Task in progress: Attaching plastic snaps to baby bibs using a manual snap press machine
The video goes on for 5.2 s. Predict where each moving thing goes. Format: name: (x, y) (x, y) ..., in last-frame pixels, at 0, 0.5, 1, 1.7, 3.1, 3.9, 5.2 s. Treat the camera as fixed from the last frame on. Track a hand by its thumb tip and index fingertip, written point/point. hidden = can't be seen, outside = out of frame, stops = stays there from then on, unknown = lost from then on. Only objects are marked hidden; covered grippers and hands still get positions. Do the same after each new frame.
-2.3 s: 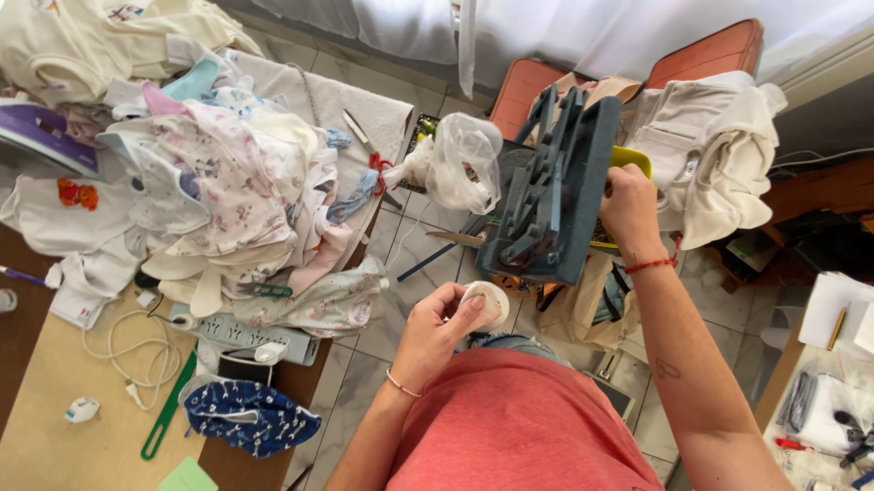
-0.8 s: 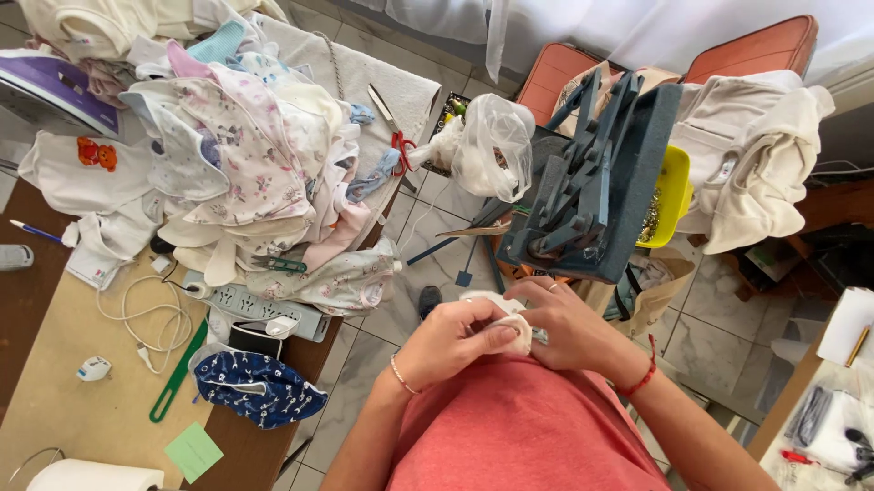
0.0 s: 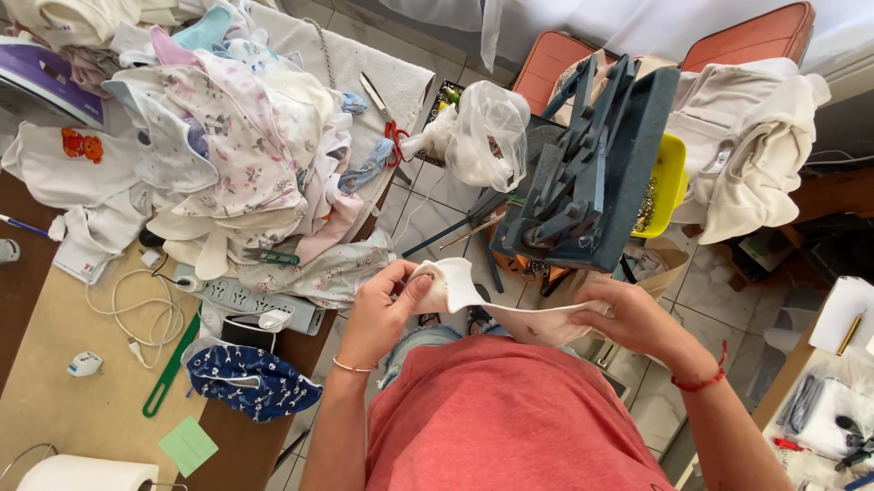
cream baby bib: (489, 306) (508, 309) (502, 296) (499, 282) (516, 266) (475, 269) (274, 371)
white baby bib with blue dots: (164, 136) (164, 136) (164, 136) (164, 136) (164, 136) (164, 136) (289, 200)
left hand: (430, 279)/(433, 283) (504, 302)/(506, 301) (506, 301)/(499, 298) (499, 253)/(493, 256) (489, 238)/(486, 240) (402, 314)/(388, 280) (273, 251)/(273, 255)
right hand: (569, 318)/(571, 310) (521, 305)/(521, 292) (506, 310)/(509, 296) (527, 251)/(523, 248) (518, 237)/(524, 241) (402, 303)/(398, 300) (467, 262)/(435, 257)

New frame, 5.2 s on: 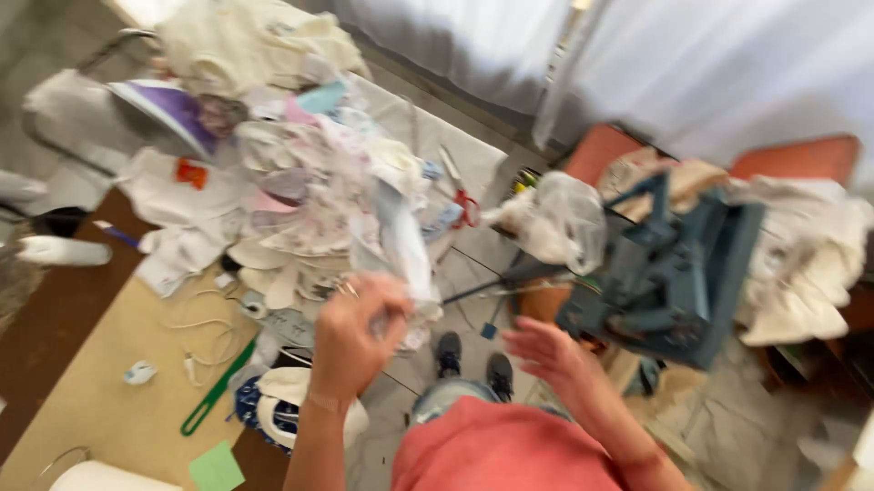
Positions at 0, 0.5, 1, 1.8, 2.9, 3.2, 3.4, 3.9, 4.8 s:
white baby bib with blue dots: (393, 252) (528, 384) (527, 376) (527, 385) (556, 365) (550, 361) stops
left hand: (400, 302)/(403, 307) (480, 360)/(517, 353) (528, 356)/(532, 342) (557, 371)/(551, 364) (568, 361)/(565, 361) (565, 359)/(563, 357) (565, 358)/(563, 356) (564, 356)/(563, 354) (559, 349)/(558, 346)
right hand: (558, 336)/(519, 324) (570, 408)/(554, 383) (664, 296)/(669, 299) (609, 326)/(606, 317) (693, 293)/(693, 291) (692, 297)/(686, 297) (688, 299)/(690, 298) (691, 299)/(695, 297) (664, 311)/(659, 320)

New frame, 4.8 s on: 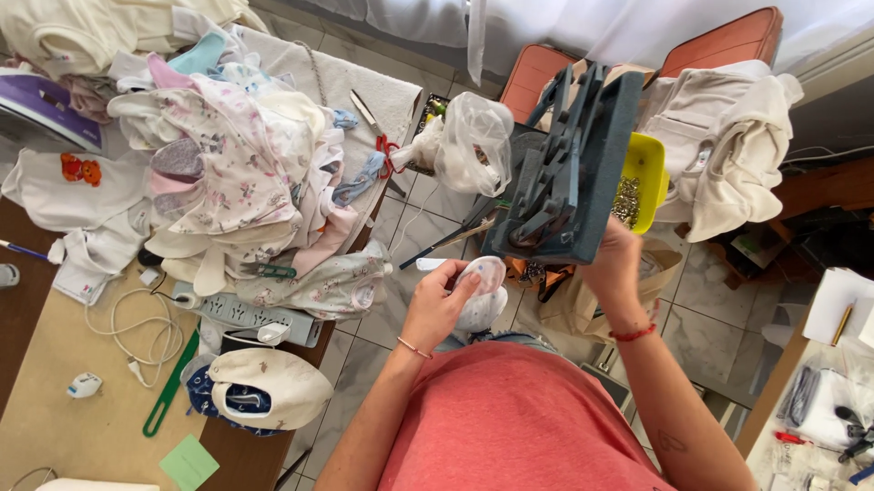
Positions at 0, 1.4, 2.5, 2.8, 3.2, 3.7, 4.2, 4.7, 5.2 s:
white baby bib with blue dots: (481, 289) (479, 262) (471, 272) (482, 314) (485, 308) (493, 305) (493, 295) (490, 301) (483, 290)
left hand: (477, 277)/(478, 274) (487, 245)/(482, 248) (481, 284)/(479, 286) (489, 304)/(483, 308) (491, 301)/(486, 308) (497, 294)/(493, 298) (498, 292)/(494, 298) (494, 288)/(488, 297) (487, 285)/(484, 286)
right hand: (576, 219)/(572, 229) (513, 247)/(513, 240) (600, 208)/(601, 211) (592, 192)/(592, 192) (537, 227)/(541, 236) (505, 253)/(506, 241) (622, 159)/(617, 157) (622, 164)/(622, 153) (548, 228)/(548, 228)

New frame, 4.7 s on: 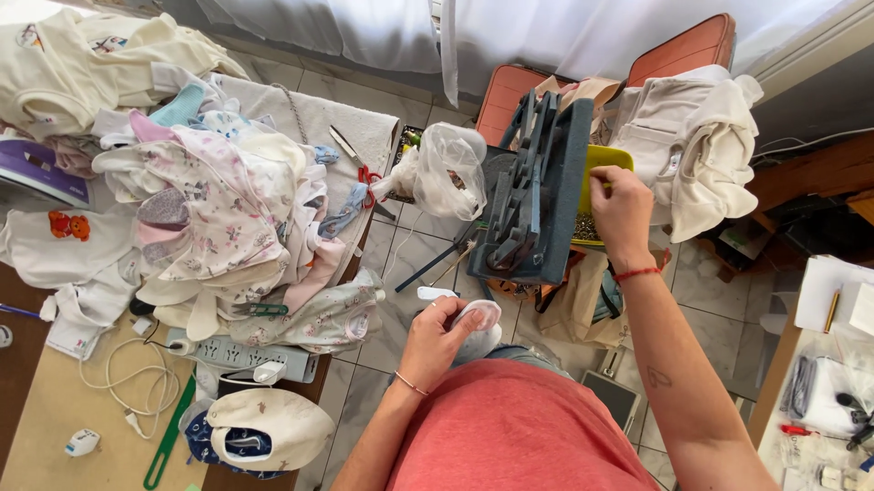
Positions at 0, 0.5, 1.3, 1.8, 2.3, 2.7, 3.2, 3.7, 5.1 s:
white baby bib with blue dots: (478, 325) (470, 313) (466, 308) (466, 308) (467, 298) (465, 276) (462, 257) (469, 274) (450, 291)
left hand: (480, 312)/(476, 320) (473, 308)/(471, 309) (467, 297)/(466, 298) (467, 296)/(468, 296) (471, 282)/(470, 284) (467, 263)/(465, 267) (467, 259)/(463, 266) (462, 256)/(462, 260) (471, 303)/(469, 304)
right hand: (594, 178)/(593, 168) (529, 247)/(528, 247) (507, 261)/(497, 254) (501, 263)/(493, 254) (487, 280)/(486, 273) (513, 268)/(501, 256) (520, 271)/(506, 253) (520, 270)/(505, 249) (541, 203)/(537, 199)

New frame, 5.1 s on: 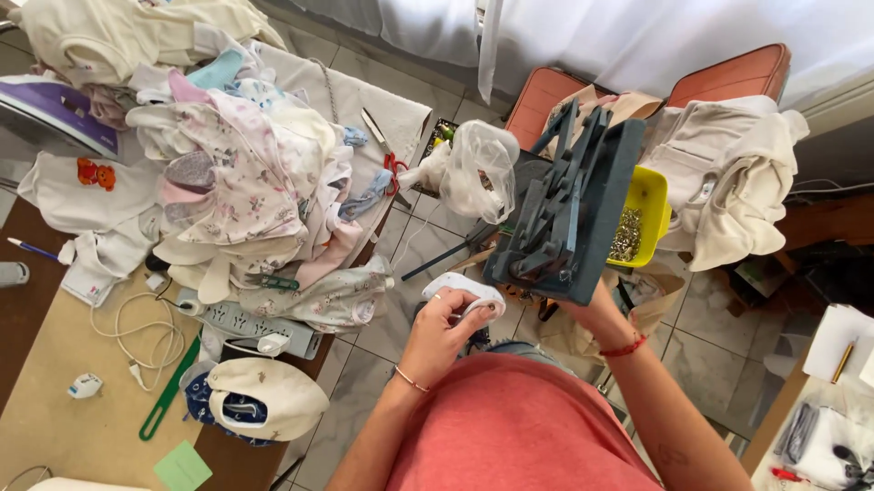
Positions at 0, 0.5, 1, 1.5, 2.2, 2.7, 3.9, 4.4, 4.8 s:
white baby bib with blue dots: (467, 295) (482, 300) (491, 300) (488, 304) (468, 301) (473, 310) (461, 303) stops
left hand: (487, 310)/(484, 310) (488, 312)/(486, 315) (498, 313)/(494, 312) (493, 316)/(490, 316) (468, 303)/(473, 305) (465, 301)/(470, 303) (462, 304)/(466, 306) (461, 307)/(466, 309) (471, 324)/(475, 328)
right hand: (568, 217)/(564, 213) (529, 282)/(523, 279) (602, 218)/(605, 213) (602, 215)/(607, 209) (539, 261)/(543, 265) (539, 272)/(537, 274) (544, 292)/(542, 284) (520, 272)/(522, 270) (528, 292)/(530, 298)

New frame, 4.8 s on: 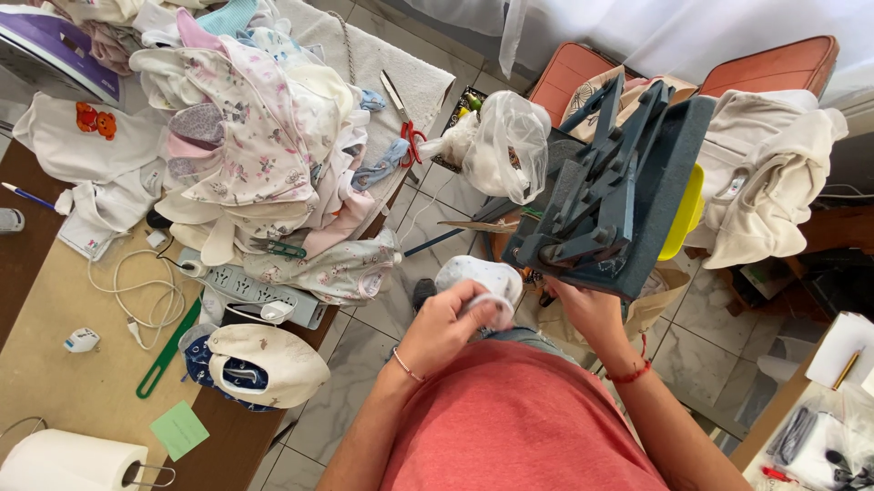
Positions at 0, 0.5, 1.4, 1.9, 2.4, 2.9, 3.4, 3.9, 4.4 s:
white baby bib with blue dots: (483, 289) (496, 331) (478, 318) (482, 316) (508, 279) (508, 270) (506, 268) (504, 265) (452, 276)
left hand: (493, 305)/(496, 309) (485, 350)/(487, 356) (471, 310)/(472, 306) (490, 300)/(492, 274) (512, 265)/(509, 263) (511, 250)/(507, 248) (505, 244)/(506, 245) (502, 247)/(504, 246) (447, 279)/(445, 237)
right hand: (547, 277)/(549, 283) (478, 300)/(475, 299) (484, 309)/(489, 300) (499, 305)/(493, 296) (539, 261)/(536, 238) (534, 262)/(531, 237) (549, 270)/(541, 245) (546, 268)/(541, 246) (478, 276)/(475, 274)

